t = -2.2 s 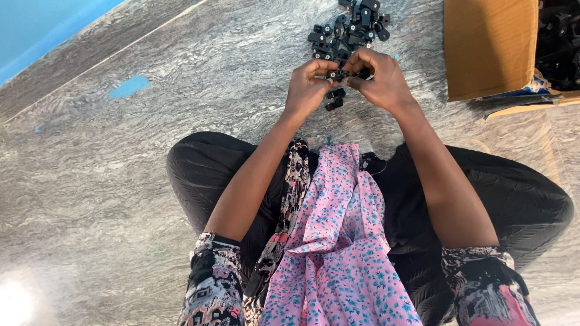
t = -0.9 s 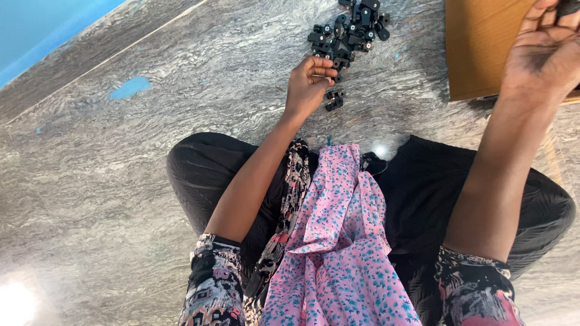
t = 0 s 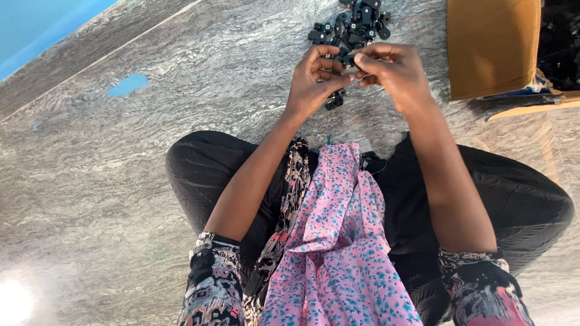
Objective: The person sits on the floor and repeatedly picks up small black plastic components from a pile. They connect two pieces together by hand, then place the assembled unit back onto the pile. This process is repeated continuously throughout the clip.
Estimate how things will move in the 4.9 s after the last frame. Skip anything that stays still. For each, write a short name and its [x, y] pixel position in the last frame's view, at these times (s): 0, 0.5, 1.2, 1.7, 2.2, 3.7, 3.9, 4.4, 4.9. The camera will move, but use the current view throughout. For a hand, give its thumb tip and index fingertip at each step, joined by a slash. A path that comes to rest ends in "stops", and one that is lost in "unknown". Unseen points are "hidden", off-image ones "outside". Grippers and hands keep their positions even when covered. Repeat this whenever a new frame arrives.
small black plastic component: [355, 71] [344, 65] [355, 58] hidden hidden hidden hidden hidden hidden
small black plastic component: [333, 103] [333, 103] [333, 103] [333, 103] [336, 104] [336, 99] [336, 96] [342, 82] [345, 72]
small black plastic component: [337, 93] [337, 93] [337, 93] [337, 93] [337, 93] [357, 88] [353, 84] [353, 75] [357, 69]
left hand: [349, 80]/[338, 57] [344, 74]/[341, 64] [329, 74]/[334, 65] [338, 114]/[332, 87] [325, 108]/[327, 95] [332, 109]/[335, 92] [333, 105]/[336, 89] [345, 93]/[343, 77] [346, 82]/[342, 74]
right hand: [361, 57]/[357, 56] [352, 66]/[350, 62] [370, 50]/[368, 45] outside [356, 118]/[357, 96] [358, 98]/[357, 82] [352, 94]/[356, 80] [353, 83]/[361, 73] [357, 77]/[366, 66]

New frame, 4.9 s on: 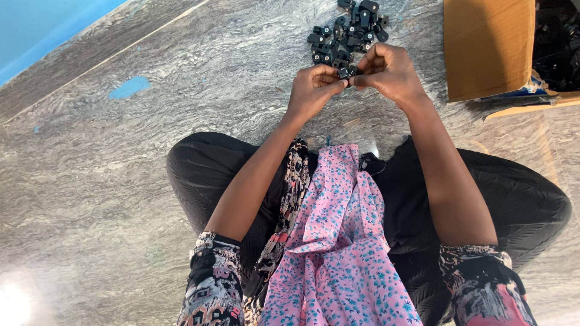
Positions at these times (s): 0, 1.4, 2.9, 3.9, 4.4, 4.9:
left hand: [344, 84]/[340, 76] [337, 82]/[341, 72] [328, 101]/[329, 80] [326, 99]/[328, 85] [336, 98]/[336, 84] [335, 91]/[332, 78]
right hand: [355, 80]/[363, 69] [360, 76]/[353, 65] [378, 68]/[366, 45] [364, 96]/[360, 69] [365, 97]/[361, 61] [371, 87]/[365, 65]

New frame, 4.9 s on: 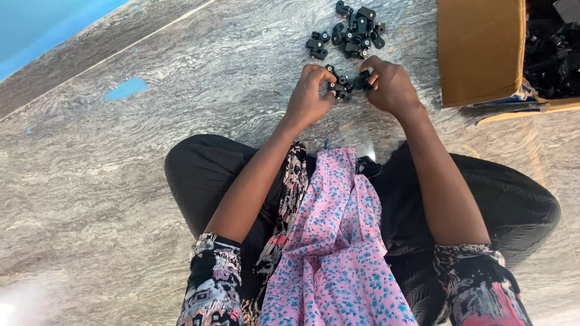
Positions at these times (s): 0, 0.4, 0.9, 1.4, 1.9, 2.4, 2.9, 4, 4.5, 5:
small black plastic component: [334, 87] [342, 84] [338, 83] [339, 83] [336, 83] [336, 80] [337, 79] [334, 80] [357, 49] hidden
small black plastic component: [363, 81] [353, 84] [349, 84] [349, 84] [345, 81] [346, 81] [348, 78] [348, 79] [372, 52] hidden
left hand: [334, 95]/[332, 81] [344, 81]/[340, 74] [337, 82]/[334, 68] [334, 87]/[330, 58] [337, 85]/[336, 64] [338, 85]/[335, 66] [339, 85]/[336, 71] [341, 88]/[335, 68] [339, 87]/[331, 71] [336, 82]/[329, 72]
right hand: [370, 92]/[364, 70] [354, 92]/[347, 70] [346, 94]/[347, 67] [344, 96]/[346, 69] [345, 97]/[345, 76] [345, 93]/[350, 75] [350, 85]/[353, 72] [348, 84]/[348, 73] [374, 50]/[378, 45] [482, 15]/[480, 11]

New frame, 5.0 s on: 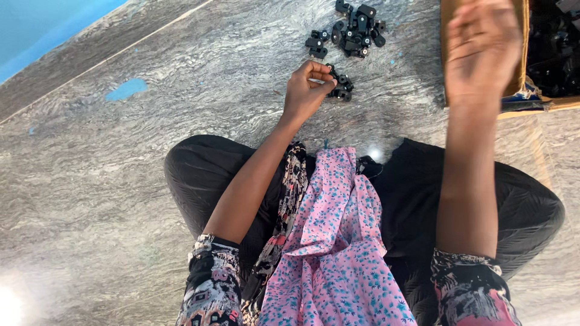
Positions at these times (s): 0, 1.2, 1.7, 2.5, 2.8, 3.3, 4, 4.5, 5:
small black plastic component: [344, 95] [342, 100] [340, 112] [337, 109] [340, 107] [331, 93] [333, 91] stops
small black plastic component: hidden [362, 78] [361, 80] [354, 98] [360, 97] [354, 82] [352, 81] [350, 80] [356, 81]
left hand: [335, 82]/[328, 72] [341, 103]/[340, 91] [339, 120]/[337, 105] [329, 116]/[337, 103] [332, 114]/[335, 104] [329, 84]/[334, 85] [333, 83]/[336, 92] stops
right hand: [482, 14]/[480, 11] [362, 88]/[356, 69] [368, 90]/[355, 73] [363, 106]/[351, 94] [361, 103]/[358, 91] [354, 92]/[359, 76] [350, 88]/[352, 77] [346, 89]/[347, 77] [346, 93]/[345, 81]

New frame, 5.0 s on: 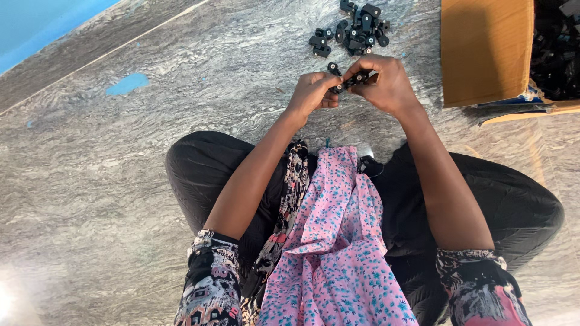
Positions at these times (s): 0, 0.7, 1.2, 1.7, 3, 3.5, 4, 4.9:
small black plastic component: [338, 88] [348, 81] hidden hidden hidden hidden hidden hidden
small black plastic component: hidden hidden [334, 89] [335, 81] [335, 98] [336, 101] [334, 96] [334, 86]
small black plastic component: [349, 84] [349, 84] [349, 84] [351, 80] [351, 92] [347, 96] [345, 97] [345, 87]
left hand: [339, 79]/[341, 86] [341, 77]/[340, 77] [339, 97]/[341, 89] [328, 105]/[329, 93] [332, 109]/[327, 91] [329, 109]/[328, 96] [332, 105]/[331, 94] [335, 92]/[336, 81]
right hand: [349, 90]/[348, 78] [356, 76]/[353, 68] unknown

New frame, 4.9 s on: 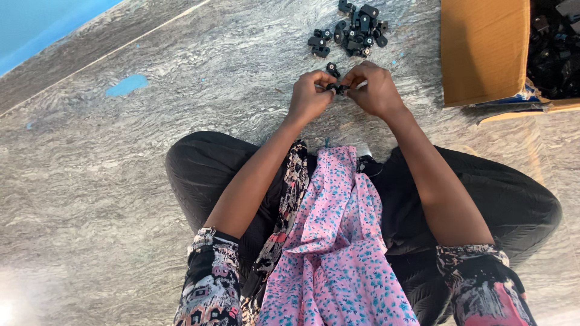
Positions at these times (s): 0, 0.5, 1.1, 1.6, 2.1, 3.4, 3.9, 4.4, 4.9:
small black plastic component: [332, 88] [334, 84] [344, 79] hidden hidden hidden hidden hidden hidden
small black plastic component: [343, 89] [347, 85] [359, 72] hidden hidden hidden hidden hidden hidden
small black plastic component: hidden hidden hidden hidden hidden [342, 83] [345, 82] [558, 28] hidden
left hand: [333, 93]/[333, 83] [332, 88]/[331, 79] [333, 83]/[334, 83] [336, 85]/[336, 84] [338, 91]/[334, 87] [343, 95]/[337, 86] [341, 94]/[338, 84] [335, 106]/[334, 80] [335, 104]/[332, 70]
right hand: [347, 94]/[345, 83] [345, 93]/[344, 81] [353, 77]/[351, 69] [569, 13]/[578, 16] [380, 80]/[359, 43] [346, 89]/[345, 77] [351, 83]/[349, 75] [526, 16]/outside [372, 90]/[371, 57]

